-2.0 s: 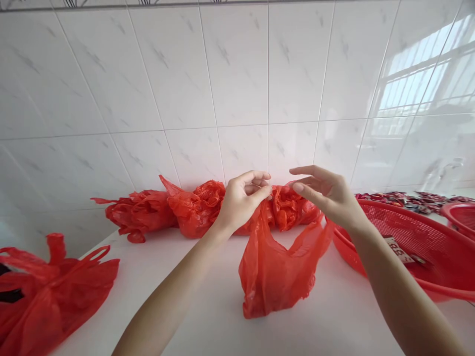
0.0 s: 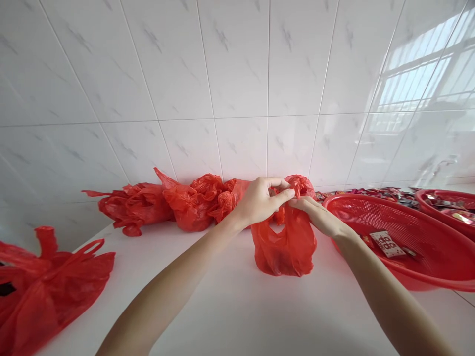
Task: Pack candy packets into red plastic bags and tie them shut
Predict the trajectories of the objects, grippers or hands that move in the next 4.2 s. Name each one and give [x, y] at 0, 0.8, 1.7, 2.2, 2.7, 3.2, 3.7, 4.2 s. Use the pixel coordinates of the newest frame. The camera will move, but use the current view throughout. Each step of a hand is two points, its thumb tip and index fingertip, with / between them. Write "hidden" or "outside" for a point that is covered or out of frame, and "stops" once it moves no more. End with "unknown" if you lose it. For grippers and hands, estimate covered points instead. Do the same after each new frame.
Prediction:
left hand: [298, 189]/[295, 197] [295, 196]/[291, 193] [295, 195]/[292, 204] [290, 184]/[284, 183] [276, 194]/[273, 179] [280, 188]/[285, 183] [272, 203]/[269, 195] [278, 216]/[283, 214]
right hand: [290, 198]/[284, 214] [300, 196]/[304, 207] [303, 194]/[304, 207] [286, 206]/[282, 207] [297, 191]/[294, 202] [276, 204]/[279, 214] [275, 193]/[275, 207] [279, 195]/[280, 206]

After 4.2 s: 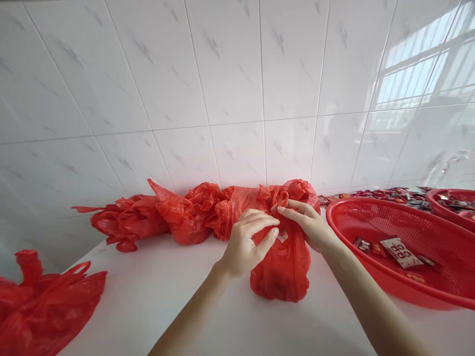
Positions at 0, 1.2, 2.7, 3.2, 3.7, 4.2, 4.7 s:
filled red plastic bag: [282, 265] [273, 265] [260, 249] [260, 248] [268, 268] [259, 259] [248, 283]
left hand: [276, 230]/[282, 226] [270, 216]/[275, 226] [246, 212]/[241, 217] [247, 203]/[247, 206] [270, 222]/[270, 218] [262, 219]/[261, 210] [239, 212]/[235, 200]
right hand: [276, 207]/[278, 218] [274, 226]/[273, 228] [306, 271]/[323, 282] [285, 213]/[289, 217] [273, 217]/[272, 224] [268, 230]/[264, 217] [251, 280]/[238, 264]

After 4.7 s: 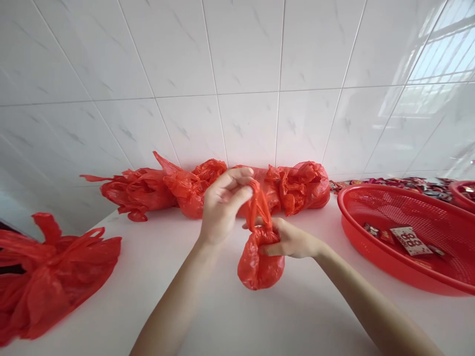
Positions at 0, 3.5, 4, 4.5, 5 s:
filled red plastic bag: [260, 257] hidden hidden [88, 226] [88, 226]
right hand: [260, 254]/[247, 239] [297, 270]/[297, 279] [296, 268]/[295, 276] [297, 271]/[296, 276] [303, 276]/[294, 276]

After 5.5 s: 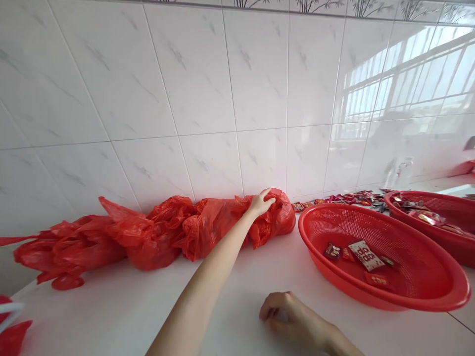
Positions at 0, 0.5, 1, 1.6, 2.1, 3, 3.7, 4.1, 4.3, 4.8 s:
empty red plastic bag: hidden hidden [262, 211] [257, 204] [249, 316] [248, 267] [241, 274] [241, 283] [246, 273] [247, 291]
left hand: [274, 199]/[273, 192] [279, 208]/[274, 195] [278, 210]/[274, 207] [260, 191]/[266, 195] [239, 304]/[235, 308] [196, 261]/[180, 264] [202, 268]/[210, 258] [207, 284]/[216, 260] [197, 278]/[203, 250] [213, 322]/[217, 292]
right hand: [273, 327]/[259, 327] [272, 324]/[260, 326] [273, 324]/[261, 328] [266, 305]/[261, 302] [263, 314]/[259, 270] [284, 264]/[291, 277] [283, 268]/[296, 243] [248, 340]/[231, 311] [243, 315]/[245, 280] [250, 308]/[260, 331]

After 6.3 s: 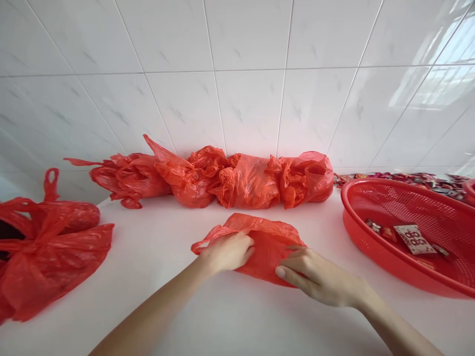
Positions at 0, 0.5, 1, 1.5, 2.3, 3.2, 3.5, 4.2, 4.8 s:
empty red plastic bag: [261, 248] [277, 255] [275, 257] [279, 269] [272, 256] [273, 255] [274, 255] [274, 253] [277, 256]
left hand: [251, 247]/[242, 261] [243, 273]/[233, 267] [248, 258]/[257, 267] [231, 283]/[240, 275] [261, 259]/[250, 263] [259, 265]/[265, 243] [252, 270]/[261, 239] [243, 262]/[239, 260] [249, 265]/[248, 266]
right hand: [276, 268]/[303, 288] [315, 266]/[313, 264] [302, 262]/[292, 257] [326, 279]/[302, 270] [294, 265]/[299, 267] [301, 265]/[298, 261] [312, 270]/[304, 261] [323, 264]/[308, 265] [313, 259]/[317, 275]

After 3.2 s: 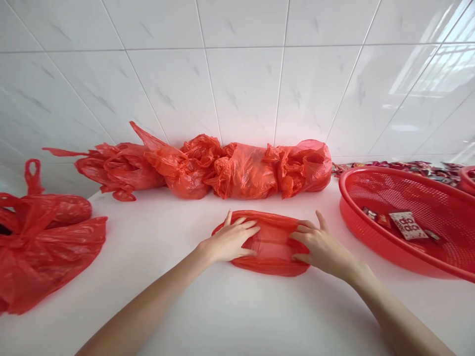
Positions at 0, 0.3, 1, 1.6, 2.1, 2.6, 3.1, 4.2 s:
left hand: [256, 253]/[262, 233] [249, 259]/[258, 229] [240, 251]/[236, 250] [246, 254]/[245, 255] [241, 256]/[242, 253] [247, 250]/[241, 249] [245, 254]/[238, 251] [299, 331]/[300, 333]
right hand: [297, 252]/[295, 249] [308, 257]/[300, 248] [318, 251]/[303, 252] [309, 247]/[312, 261] [323, 244]/[312, 255] [311, 247]/[314, 255] [316, 252]/[316, 256] [404, 220]/[387, 193]

